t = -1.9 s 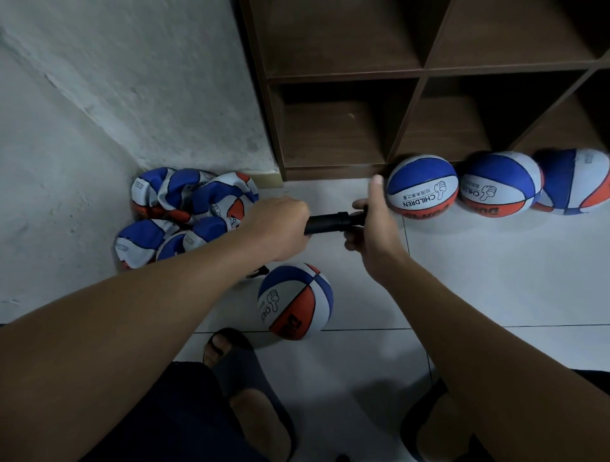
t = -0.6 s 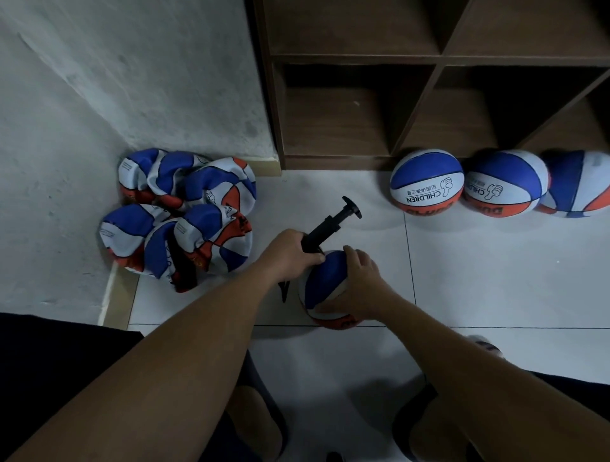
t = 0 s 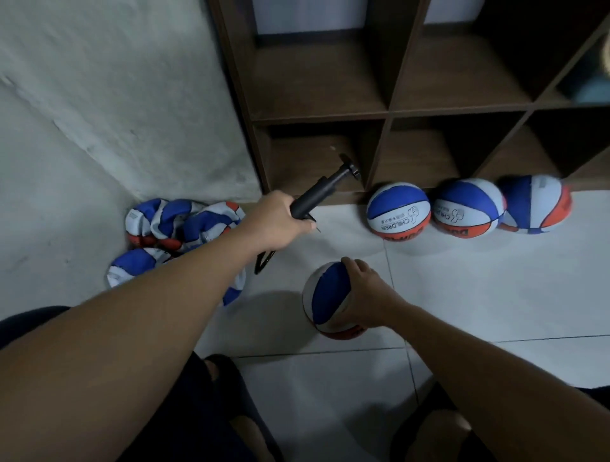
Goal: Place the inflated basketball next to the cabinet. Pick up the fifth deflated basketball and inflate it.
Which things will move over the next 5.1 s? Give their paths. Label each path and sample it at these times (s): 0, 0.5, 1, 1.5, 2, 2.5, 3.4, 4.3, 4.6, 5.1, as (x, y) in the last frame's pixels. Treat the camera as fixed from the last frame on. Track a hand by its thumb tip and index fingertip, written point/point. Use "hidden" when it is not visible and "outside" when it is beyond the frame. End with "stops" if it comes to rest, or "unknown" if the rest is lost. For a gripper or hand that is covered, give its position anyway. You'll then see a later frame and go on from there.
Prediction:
black hand pump: (304, 204) (432, 154) (461, 191) (444, 199) (290, 160) (126, 215) (197, 183) (287, 187) (288, 192) (294, 201)
blue, white and red basketball: (340, 300) (584, 215) (589, 253) (573, 256) (550, 263) stops
crumpled blue, white and red basketball: (221, 278) (221, 278) (221, 278) (221, 278) (221, 278) (221, 278) (281, 273) (325, 258) (318, 262) (314, 259)
left hand: (316, 224)/(297, 225) (442, 181)/(418, 180) (465, 207)/(442, 204) (451, 218)/(427, 215) (305, 182)/(283, 185) (132, 243)/(112, 242) (201, 209)/(184, 204) (296, 210)/(279, 206) (297, 212)/(278, 209) (298, 217)/(277, 219)
right hand: (324, 327)/(340, 257) (547, 238)/(588, 173) (554, 258)/(608, 237) (556, 257)/(597, 233) (404, 205)/(398, 180) (214, 281)/(205, 236) (290, 261)/(276, 237) (313, 239)/(324, 223) (311, 238)/(320, 231) (305, 241)/(315, 229)

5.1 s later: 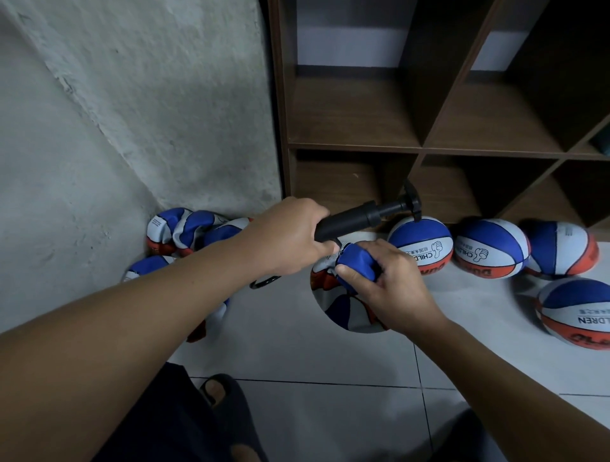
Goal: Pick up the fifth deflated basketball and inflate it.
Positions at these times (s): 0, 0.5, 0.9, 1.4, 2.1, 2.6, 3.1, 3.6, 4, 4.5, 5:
black hand pump: (335, 226) (336, 230) (330, 223) (323, 274) (318, 291) (314, 292) (315, 299) (311, 290) (316, 303) (311, 300) (316, 306)
crumpled blue, white and red basketball: (351, 288) (359, 274) (354, 271) (352, 324) (307, 315) stops
left hand: (338, 242)/(316, 242) (336, 250)/(316, 253) (338, 246)/(313, 246) (325, 288)/(312, 288) (313, 299)/(302, 297) (308, 306)/(298, 303) (306, 304)/(303, 302) (307, 296)/(287, 302) (305, 306)/(301, 306) (296, 302)/(284, 306) (307, 306)/(306, 307)
right hand: (341, 267)/(350, 255) (334, 269)/(347, 255) (335, 263)/(346, 241) (357, 325)/(355, 302) (363, 277)/(361, 284) (411, 279)/(407, 290) (362, 276)/(357, 295) (404, 269)/(401, 282) (364, 288)/(357, 308) (403, 276)/(401, 297) (363, 287)/(357, 309)

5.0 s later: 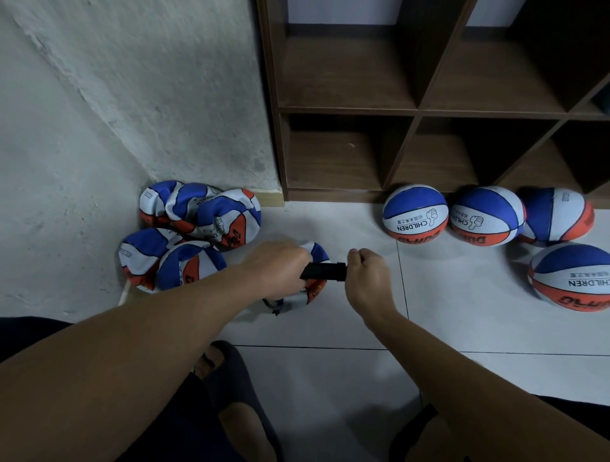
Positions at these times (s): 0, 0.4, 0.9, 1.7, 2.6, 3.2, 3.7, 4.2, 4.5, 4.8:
black hand pump: (309, 271) (304, 258) (306, 266) (306, 260) (312, 259) (309, 263) (309, 257) (309, 262) (303, 251) (307, 265)
left hand: (300, 272)/(299, 273) (292, 260)/(279, 266) (301, 272)/(293, 277) (302, 265)/(287, 267) (303, 263)/(296, 266) (307, 269)/(300, 266) (301, 260)/(300, 264) (303, 268)/(302, 266) (296, 259)/(281, 263) (303, 271)/(293, 271)
right hand: (356, 252)/(349, 273) (389, 234)/(386, 250) (348, 241)/(345, 261) (371, 243)/(363, 262) (386, 240)/(384, 252) (352, 242)/(349, 263) (382, 228)/(376, 244) (353, 241)/(348, 262) (393, 232)/(390, 239) (364, 245)/(358, 266)

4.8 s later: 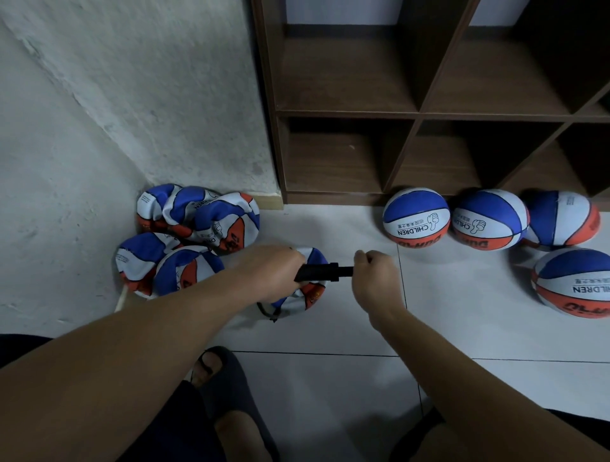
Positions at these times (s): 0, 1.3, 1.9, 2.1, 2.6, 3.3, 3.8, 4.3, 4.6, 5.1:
black hand pump: (305, 272) (308, 270) (306, 266) (307, 270) (297, 258) (305, 273) (304, 262) (307, 268) (300, 254) (308, 269)
left hand: (301, 278)/(291, 278) (302, 274)/(298, 273) (295, 271)/(292, 272) (300, 274)/(298, 273) (289, 264)/(272, 269) (297, 276)/(294, 275) (291, 264)/(281, 269) (299, 271)/(297, 274) (281, 255)/(273, 259) (300, 271)/(300, 272)
right hand: (362, 252)/(357, 273) (352, 249)/(345, 268) (370, 245)/(361, 260) (352, 249)/(343, 265) (381, 247)/(385, 254) (350, 255)/(347, 274) (379, 243)/(375, 256) (353, 250)/(346, 269) (392, 246)/(393, 248) (357, 248)/(348, 268)

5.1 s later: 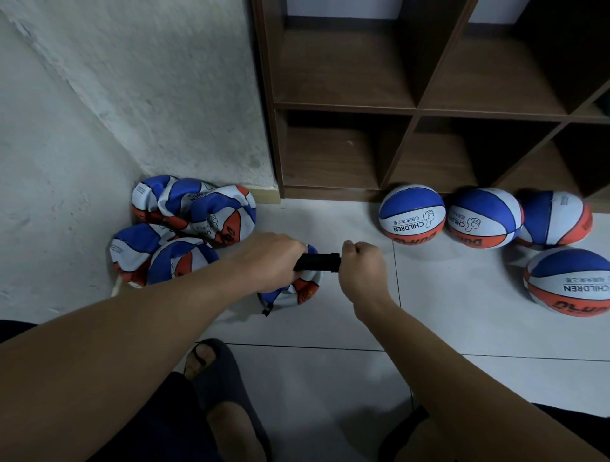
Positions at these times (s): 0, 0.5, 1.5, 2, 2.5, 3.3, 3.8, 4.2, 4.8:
black hand pump: (303, 262) (294, 252) (293, 252) (301, 264) (295, 246) (302, 263) (297, 261) (300, 268) (301, 253)
left hand: (295, 264)/(295, 265) (279, 252)/(271, 258) (277, 257)/(266, 263) (286, 268)/(291, 270) (280, 249)/(267, 256) (292, 269)/(293, 269) (283, 265)/(279, 268) (288, 273)/(289, 273) (286, 259)/(281, 261)
right hand: (352, 242)/(342, 262) (380, 239)/(376, 254) (381, 238)/(385, 257) (346, 241)/(341, 265) (389, 227)/(386, 239) (346, 240)/(344, 264) (363, 243)/(359, 263) (347, 249)/(344, 270) (371, 234)/(367, 250)

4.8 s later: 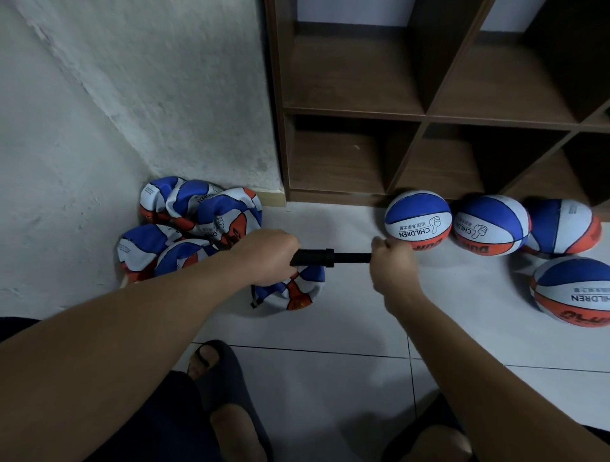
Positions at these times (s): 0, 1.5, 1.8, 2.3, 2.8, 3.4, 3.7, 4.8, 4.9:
black hand pump: (307, 257) (306, 261) (297, 249) (309, 260) (298, 251) (306, 258) (309, 254) (316, 248) (311, 244)
left hand: (292, 263)/(287, 265) (298, 265)/(297, 266) (281, 255)/(271, 260) (304, 265)/(301, 263) (285, 254)/(276, 257) (301, 261)/(297, 262) (299, 257)/(295, 259) (305, 251)/(300, 254) (295, 247)/(290, 249)
right hand: (378, 239)/(373, 256) (352, 240)/(345, 261) (386, 231)/(380, 247) (355, 235)/(346, 254) (388, 234)/(383, 246) (354, 234)/(346, 255) (370, 231)/(366, 253) (385, 225)/(379, 245) (401, 226)/(395, 240)

